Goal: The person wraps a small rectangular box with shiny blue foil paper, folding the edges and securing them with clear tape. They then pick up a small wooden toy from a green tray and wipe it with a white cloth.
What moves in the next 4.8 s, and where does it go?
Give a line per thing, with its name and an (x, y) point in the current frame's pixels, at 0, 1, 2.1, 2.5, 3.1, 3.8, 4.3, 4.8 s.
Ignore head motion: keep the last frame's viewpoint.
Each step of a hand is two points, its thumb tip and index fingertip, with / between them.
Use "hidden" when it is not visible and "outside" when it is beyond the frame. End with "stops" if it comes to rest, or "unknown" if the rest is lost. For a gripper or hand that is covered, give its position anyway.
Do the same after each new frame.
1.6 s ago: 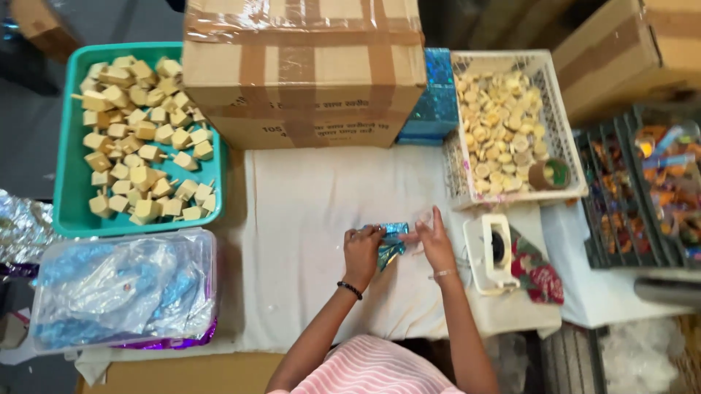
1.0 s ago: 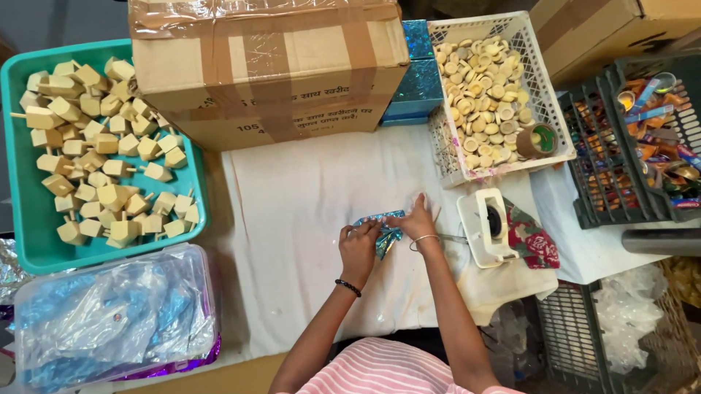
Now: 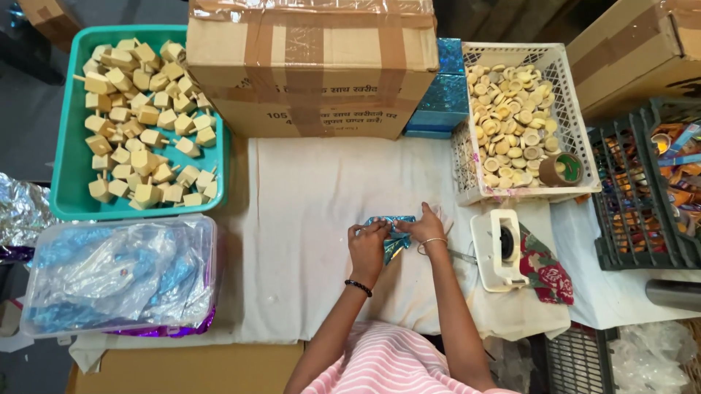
small box in shiny blue foil: (392, 232) (393, 232) (395, 231) (395, 229) (397, 229) (396, 216) (390, 222) (378, 225)
left hand: (386, 234)/(390, 224) (386, 233)/(390, 225) (385, 233)/(391, 226) (385, 229)/(390, 223) (388, 234)/(392, 223) (361, 238)/(352, 221) (369, 230)/(354, 213) (364, 228)/(363, 209)
right hand: (396, 223)/(424, 204) (392, 224)/(420, 205) (397, 242)/(414, 227) (397, 224)/(414, 208) (400, 215)/(406, 214) (412, 229)/(405, 230) (406, 238)/(384, 237) (403, 243)/(397, 238)

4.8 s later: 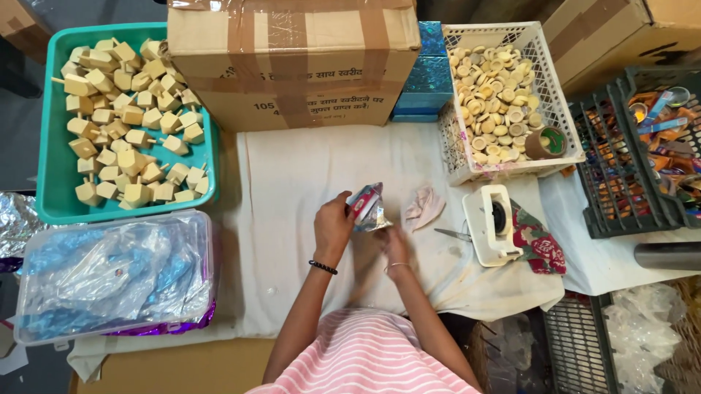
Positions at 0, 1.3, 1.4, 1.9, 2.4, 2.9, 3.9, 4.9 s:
small box in shiny blue foil: (367, 208) (359, 210) (359, 209) (350, 214) (350, 218) (348, 214) (342, 210) (345, 209)
left hand: (352, 209)/(350, 190) (340, 214)/(328, 202) (340, 209)/(331, 199) (345, 235)/(330, 200) (340, 235)/(334, 208) (342, 228)/(332, 202) (340, 226)/(333, 202) (344, 215)/(335, 200)
right hand: (392, 227)/(386, 222) (380, 195)/(381, 187) (380, 195)/(381, 187) (376, 199)/(375, 187) (385, 229)/(375, 195) (353, 250)/(359, 206) (338, 236)/(347, 214) (347, 224)/(367, 184)

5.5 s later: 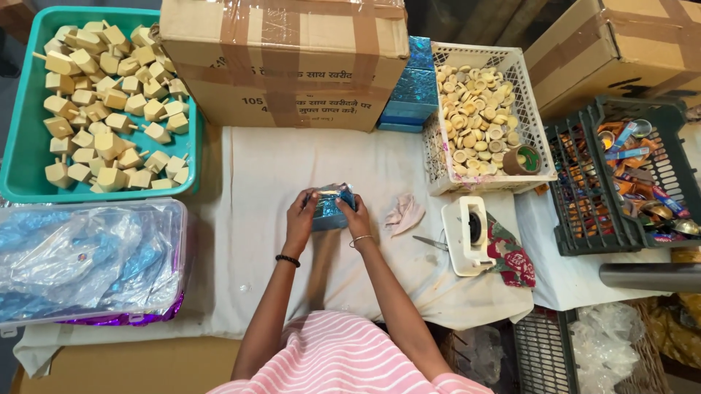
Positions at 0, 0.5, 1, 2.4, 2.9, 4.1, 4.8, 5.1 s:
left hand: (318, 197)/(322, 194) (338, 234)/(340, 206) (339, 229)/(336, 204) (343, 222)/(340, 197) (345, 215)/(338, 195) (314, 210)/(299, 206) (315, 197)/(309, 188) (309, 192)/(324, 201)
right hand: (339, 199)/(343, 198) (342, 198)/(344, 195) (343, 192)/(346, 186) (359, 200)/(349, 191) (345, 210)/(343, 196) (345, 204)/(340, 199) (345, 202)/(356, 183) (344, 206)/(345, 182)

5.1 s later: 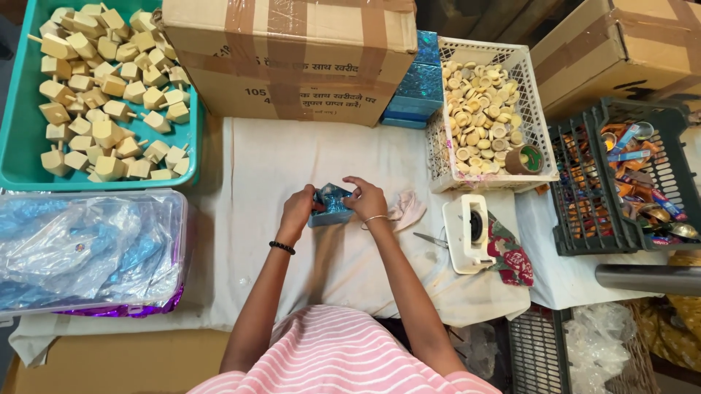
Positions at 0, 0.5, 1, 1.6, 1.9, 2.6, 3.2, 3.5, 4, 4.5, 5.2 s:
left hand: (309, 186)/(323, 195) (319, 186)/(323, 197) (325, 199)/(323, 189) (323, 204)/(318, 183) (325, 199)/(326, 195) (326, 215)/(326, 198) stops
right hand: (343, 201)/(345, 177) (341, 199)/(338, 187) (339, 199)/(342, 188) (340, 198)/(344, 189) (341, 201)/(342, 189) (343, 195)/(347, 196) (465, 221)/(473, 211) (476, 240)/(484, 228) (490, 251)/(494, 253) (491, 256)/(492, 256) (497, 261)/(503, 262)

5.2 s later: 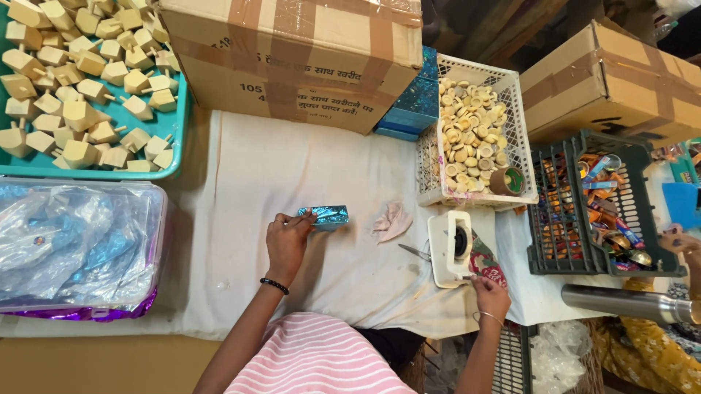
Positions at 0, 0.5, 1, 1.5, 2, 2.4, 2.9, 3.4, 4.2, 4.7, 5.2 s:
right hand: (473, 277)/(478, 278) (463, 284)/(464, 285) (463, 285)/(469, 286) (464, 285)/(468, 285) (471, 312)/(478, 314) (418, 281)/(428, 272) (337, 211)/(349, 198) (328, 218)/(348, 202) (328, 222)/(348, 207) stops

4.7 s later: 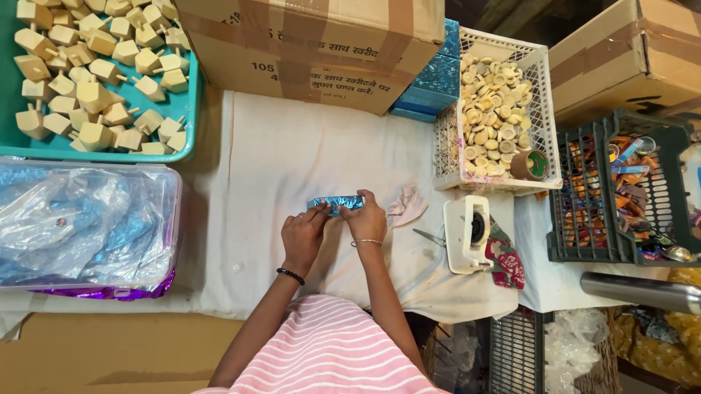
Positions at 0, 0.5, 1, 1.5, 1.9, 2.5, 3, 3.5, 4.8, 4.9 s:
small box in shiny blue foil: (335, 205) (336, 203) (336, 203) (336, 202) (337, 203) (385, 180) (505, 79) (461, 35) (460, 29) (460, 29)
left hand: (323, 217)/(328, 205) (324, 215)/(328, 204) (324, 213)/(328, 202) (323, 212)/(327, 202) (324, 211)/(327, 201) (290, 232)/(280, 214) (281, 222)/(275, 203) (287, 220)/(277, 206) stops
right hand: (338, 208)/(360, 194) (339, 212)/(359, 192) (336, 219)/(358, 191) (333, 216)/(358, 192) (340, 219)/(358, 193) (389, 191)/(407, 176) (501, 89)/(527, 84) (443, 74)/(480, 38) (384, 203)/(400, 188) (385, 203)/(400, 188)

